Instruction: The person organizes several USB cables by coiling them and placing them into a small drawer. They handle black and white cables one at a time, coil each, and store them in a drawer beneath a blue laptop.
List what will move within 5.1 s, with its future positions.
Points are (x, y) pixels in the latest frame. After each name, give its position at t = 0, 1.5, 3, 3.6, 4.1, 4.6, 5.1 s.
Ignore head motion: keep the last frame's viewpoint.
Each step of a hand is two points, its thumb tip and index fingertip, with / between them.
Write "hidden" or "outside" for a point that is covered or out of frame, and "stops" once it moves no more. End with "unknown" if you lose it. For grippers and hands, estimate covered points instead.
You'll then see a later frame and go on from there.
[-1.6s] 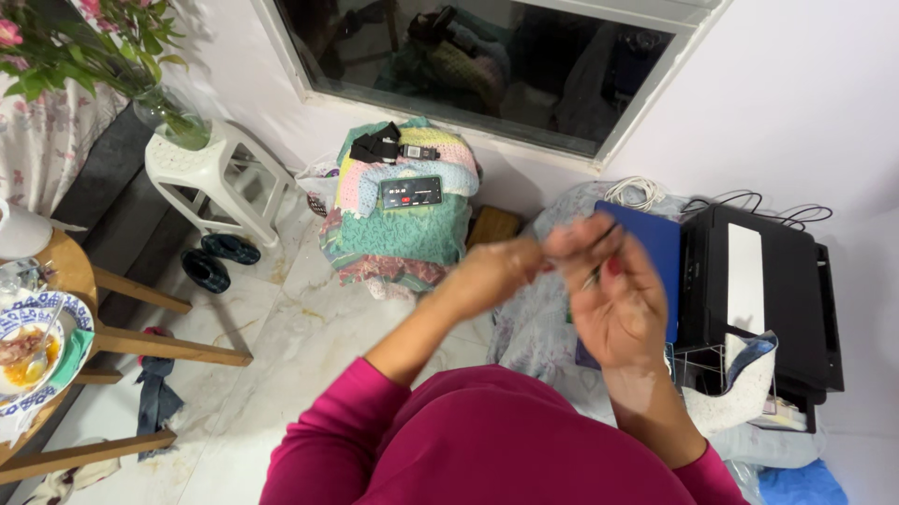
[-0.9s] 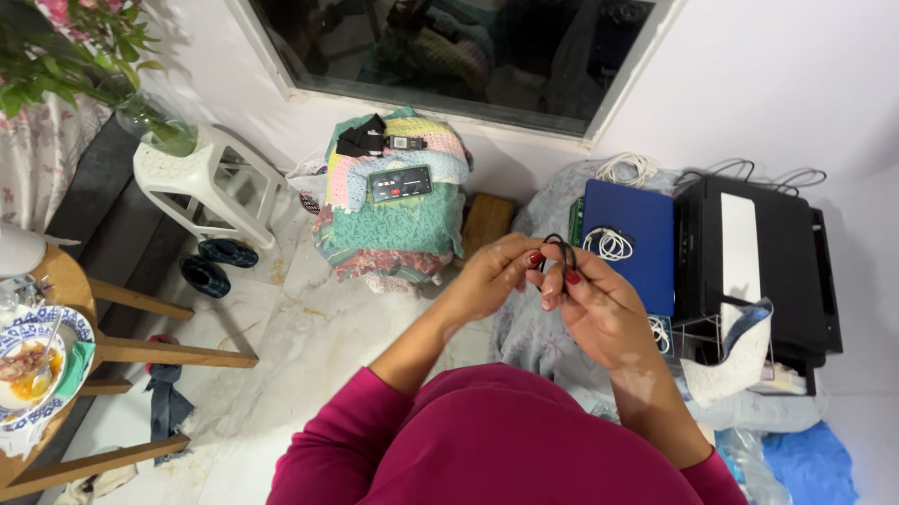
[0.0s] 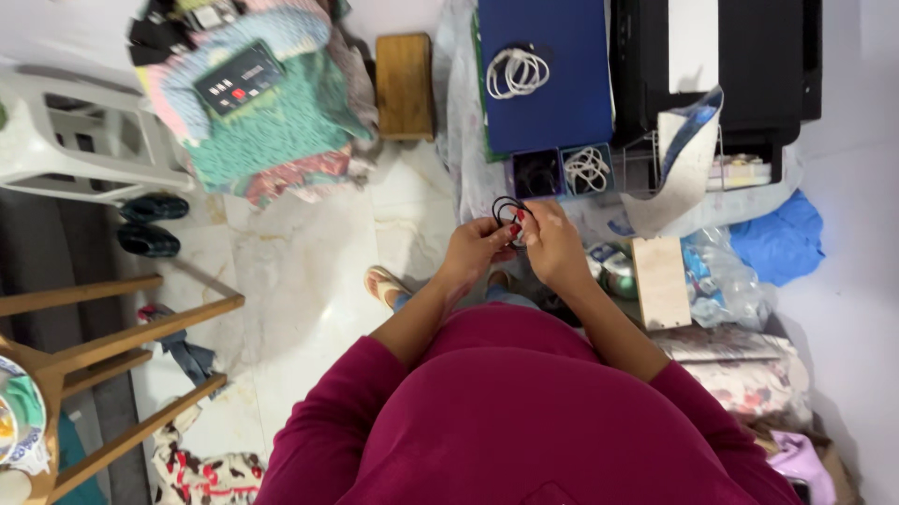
black USB cable: (508, 216) (534, 180) (535, 197) stops
white USB cable: (517, 72) (517, 72) (515, 72) (541, 77) (646, 42) (652, 81) (549, 187)
white and blue cloth: (680, 166) (680, 166) (680, 166) (680, 166) (680, 166) (680, 166) (653, 163)
left hand: (509, 226)/(515, 229) (521, 181)/(525, 162) (496, 135)/(499, 107) (491, 137)/(503, 115) (491, 144)/(504, 112) (532, 96)/(544, 116) (566, 147)/(584, 128)
right hand: (529, 219)/(525, 205) (544, 180)/(538, 166) (516, 114)/(518, 89) (563, 95)/(567, 92) (675, 75)/(678, 70) (689, 126)/(690, 122) (667, 170)/(688, 161)

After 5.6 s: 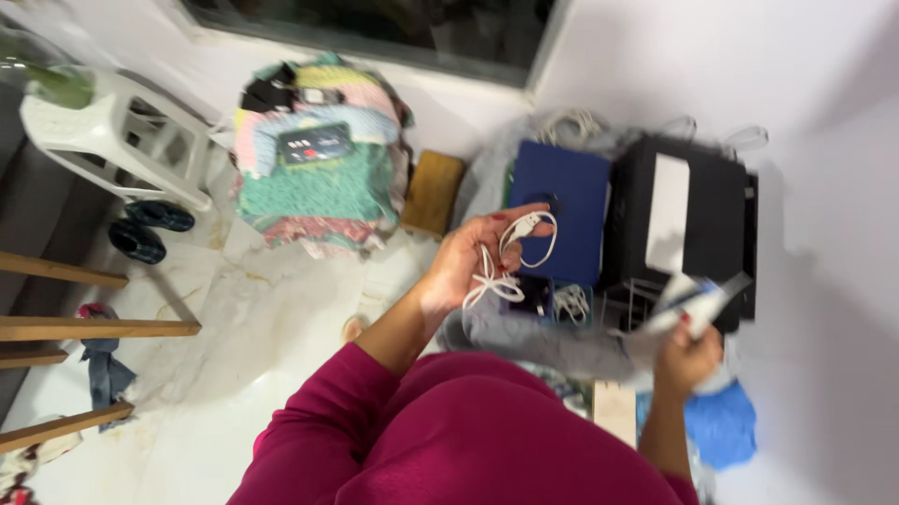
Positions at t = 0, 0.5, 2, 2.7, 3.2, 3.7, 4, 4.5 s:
white USB cable: (503, 267) (388, 258) (307, 234) (348, 258) (334, 262) (337, 261) (339, 265) (338, 284)
white and blue cloth: (688, 304) (602, 265) (388, 237) (401, 241) (400, 259) (393, 262) stops
left hand: (504, 227)/(544, 206) (398, 205)/(415, 174) (343, 215)/(301, 203) (360, 187)/(329, 160) (343, 186)/(325, 161) (357, 192)/(370, 177) stops
right hand: (689, 305)/(695, 309) (612, 288)/(623, 270) (384, 212)/(394, 180) (397, 203)/(400, 173) (380, 202)/(385, 189) (369, 213)/(383, 186) (392, 200)/(392, 191) (395, 196)/(395, 187)

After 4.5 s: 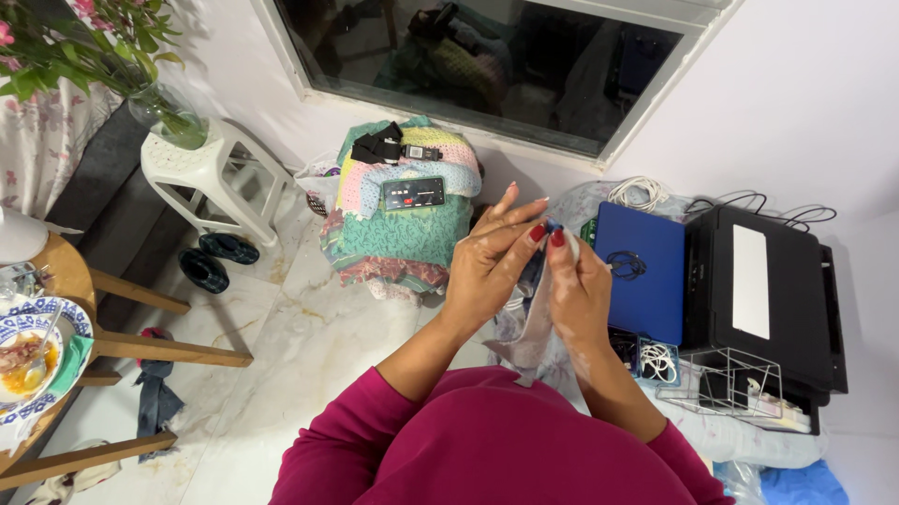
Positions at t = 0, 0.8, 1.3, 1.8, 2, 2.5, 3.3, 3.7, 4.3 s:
white USB cable: (506, 317) (504, 324) (532, 241) (505, 201) (473, 228) (494, 217) (516, 231) (521, 245) (462, 179)
white and blue cloth: (534, 306) (535, 311) (538, 318) (538, 314) (538, 306) (541, 305) (525, 289) (545, 287) (565, 298)
left hand: (539, 237)/(546, 223) (535, 232)/(546, 221) (519, 199)/(543, 197) (468, 156)/(504, 155) (531, 209)/(560, 214) (476, 173)/(499, 179) (471, 178)/(499, 189) (496, 222)/(509, 221) (428, 165)/(443, 168)
right hand: (552, 241)/(541, 234) (539, 249)/(532, 244) (538, 272)/(533, 274) (532, 270)/(532, 275) (537, 256)/(536, 254) (529, 263)/(530, 255) (519, 262)/(527, 241) (542, 252)/(550, 240) (553, 260)/(560, 256)

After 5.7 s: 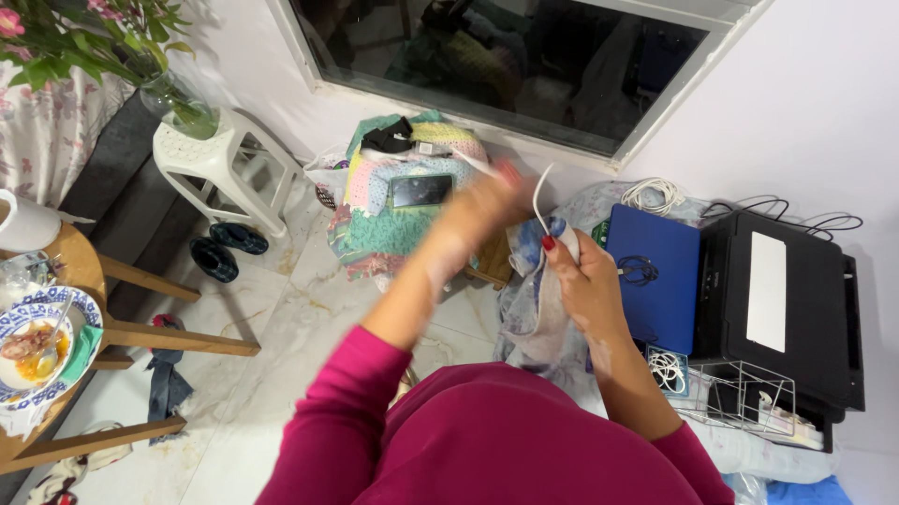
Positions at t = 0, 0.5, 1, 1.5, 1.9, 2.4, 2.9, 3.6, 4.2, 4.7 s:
white USB cable: (537, 189) (488, 192) (492, 193) (467, 180) (455, 167) (508, 196) (513, 217) (513, 225) (515, 220) (518, 231)
white and blue cloth: (539, 295) (533, 293) (532, 292) (534, 291) (527, 296) (533, 292) (542, 286) (558, 276) (540, 288) (539, 285)
left hand: (506, 183)/(515, 173) (517, 192)/(540, 184) (539, 214)/(544, 220) (530, 205)/(547, 198) (536, 207)/(558, 212) (525, 206)/(550, 207) (500, 187)/(516, 195) (489, 192)/(505, 196) (500, 200)/(527, 199) (499, 198)/(519, 193)
right hand: (547, 242)/(542, 240) (531, 243)/(532, 246) (540, 233)/(533, 227) (541, 234)/(534, 228) (535, 245)/(530, 237) (556, 234)/(544, 234) (553, 252)/(550, 237) (587, 242)/(576, 250) (548, 244)/(551, 239) (549, 259)/(558, 234)

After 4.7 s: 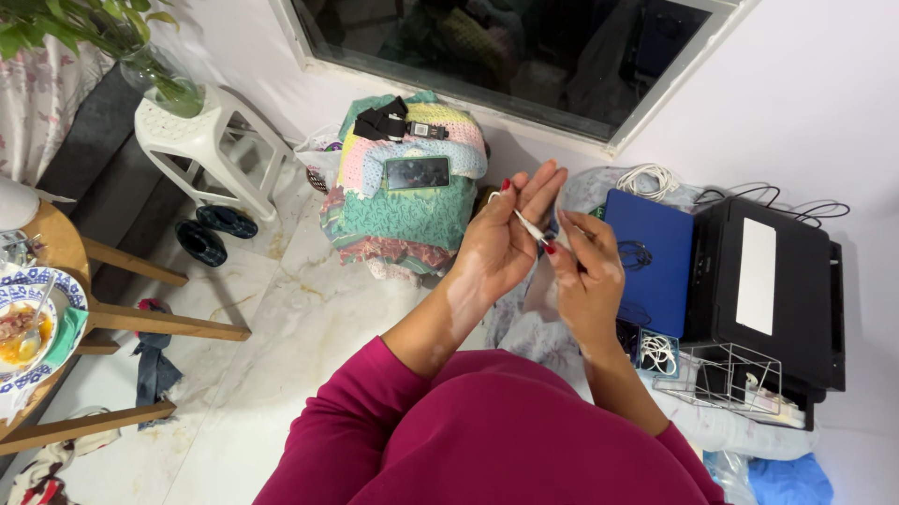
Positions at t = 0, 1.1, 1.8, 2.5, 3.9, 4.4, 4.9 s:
white USB cable: (523, 219) (561, 236) (575, 275) (625, 289) (524, 291) (548, 268) (540, 271)
white and blue cloth: (545, 274) (578, 283) (799, 355) (761, 334) (762, 408) stops
left hand: (503, 185)/(524, 180) (554, 260)/(559, 228) (591, 290)/(584, 276) (620, 303)/(632, 278) (497, 273)/(525, 261) (514, 266)/(531, 253) (509, 268)/(519, 259)
right hand: (554, 248)/(563, 223) (575, 241)/(573, 228) (825, 329)/(836, 323) (763, 308)/(799, 291) (524, 303)/(504, 291) (566, 296)/(550, 279) (537, 288)/(531, 262)

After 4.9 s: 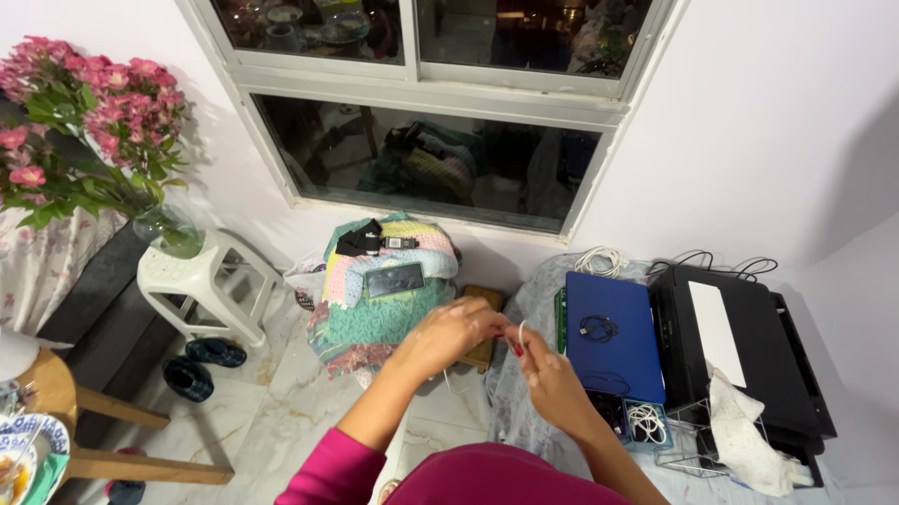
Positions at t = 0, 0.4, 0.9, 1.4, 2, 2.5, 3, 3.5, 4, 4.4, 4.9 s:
white USB cable: (521, 334) (505, 348) (543, 319) (508, 357) (526, 323) (569, 308) (508, 349) (535, 321) (523, 347) (519, 363) (572, 386)
left hand: (493, 334)/(500, 325) (500, 330)/(496, 312) (498, 357)/(507, 343) (496, 330)/(491, 309) (489, 352)/(503, 350) (492, 375)/(500, 374) (495, 311)/(500, 303) (503, 344)/(507, 336) (507, 328)/(525, 323) (507, 349)/(513, 358) (564, 384)/(570, 382)
right hand: (522, 351)/(513, 328) (517, 358)/(496, 342) (543, 335)/(532, 303) (521, 362)/(497, 355) (530, 340)/(517, 308) (581, 308)/(580, 282) (521, 350)/(496, 337) (538, 348)/(526, 318) (534, 339)/(511, 331) (539, 354)/(533, 343) (570, 400)/(595, 366)

